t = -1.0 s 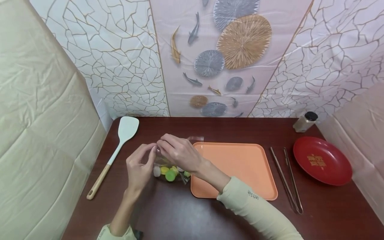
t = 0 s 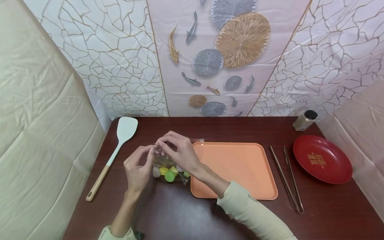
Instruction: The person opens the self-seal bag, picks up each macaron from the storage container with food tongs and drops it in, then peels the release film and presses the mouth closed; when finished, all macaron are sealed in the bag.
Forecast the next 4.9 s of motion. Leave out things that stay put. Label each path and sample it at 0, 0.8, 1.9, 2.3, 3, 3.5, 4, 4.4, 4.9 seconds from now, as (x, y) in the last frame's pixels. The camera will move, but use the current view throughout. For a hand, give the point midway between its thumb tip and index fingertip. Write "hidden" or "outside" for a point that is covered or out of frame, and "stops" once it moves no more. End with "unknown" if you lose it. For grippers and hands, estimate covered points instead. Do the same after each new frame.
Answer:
thin release film strip: (193, 141) (174, 140) (221, 141) (237, 143) (285, 165) (307, 200) (283, 178) stops
right hand: (162, 144) (180, 133) (243, 128) (267, 129) (305, 153) (312, 182) (277, 156) (274, 148) (219, 157)

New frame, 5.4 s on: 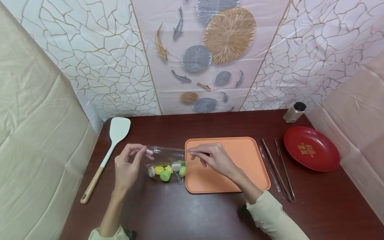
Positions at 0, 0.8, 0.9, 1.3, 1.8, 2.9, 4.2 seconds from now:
clear plastic bag of macarons: (166, 164) (167, 166) (167, 166) (167, 166) (166, 167) (164, 169) (159, 168)
left hand: (150, 148) (151, 152) (150, 151) (156, 153) (156, 150) (155, 151) (143, 151)
right hand: (194, 152) (199, 154) (200, 155) (200, 156) (199, 162) (161, 152) (200, 147)

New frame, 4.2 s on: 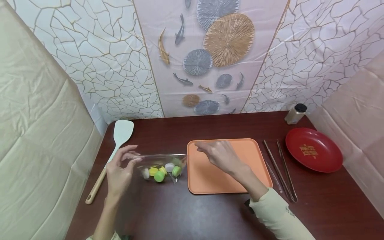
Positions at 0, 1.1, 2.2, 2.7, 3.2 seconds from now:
clear plastic bag of macarons: (162, 168) (153, 172) (164, 172) (159, 171) hidden
left hand: (146, 152) (188, 172) (157, 158) (143, 163) unknown
right hand: (201, 148) (243, 164) (203, 168) (183, 164) unknown

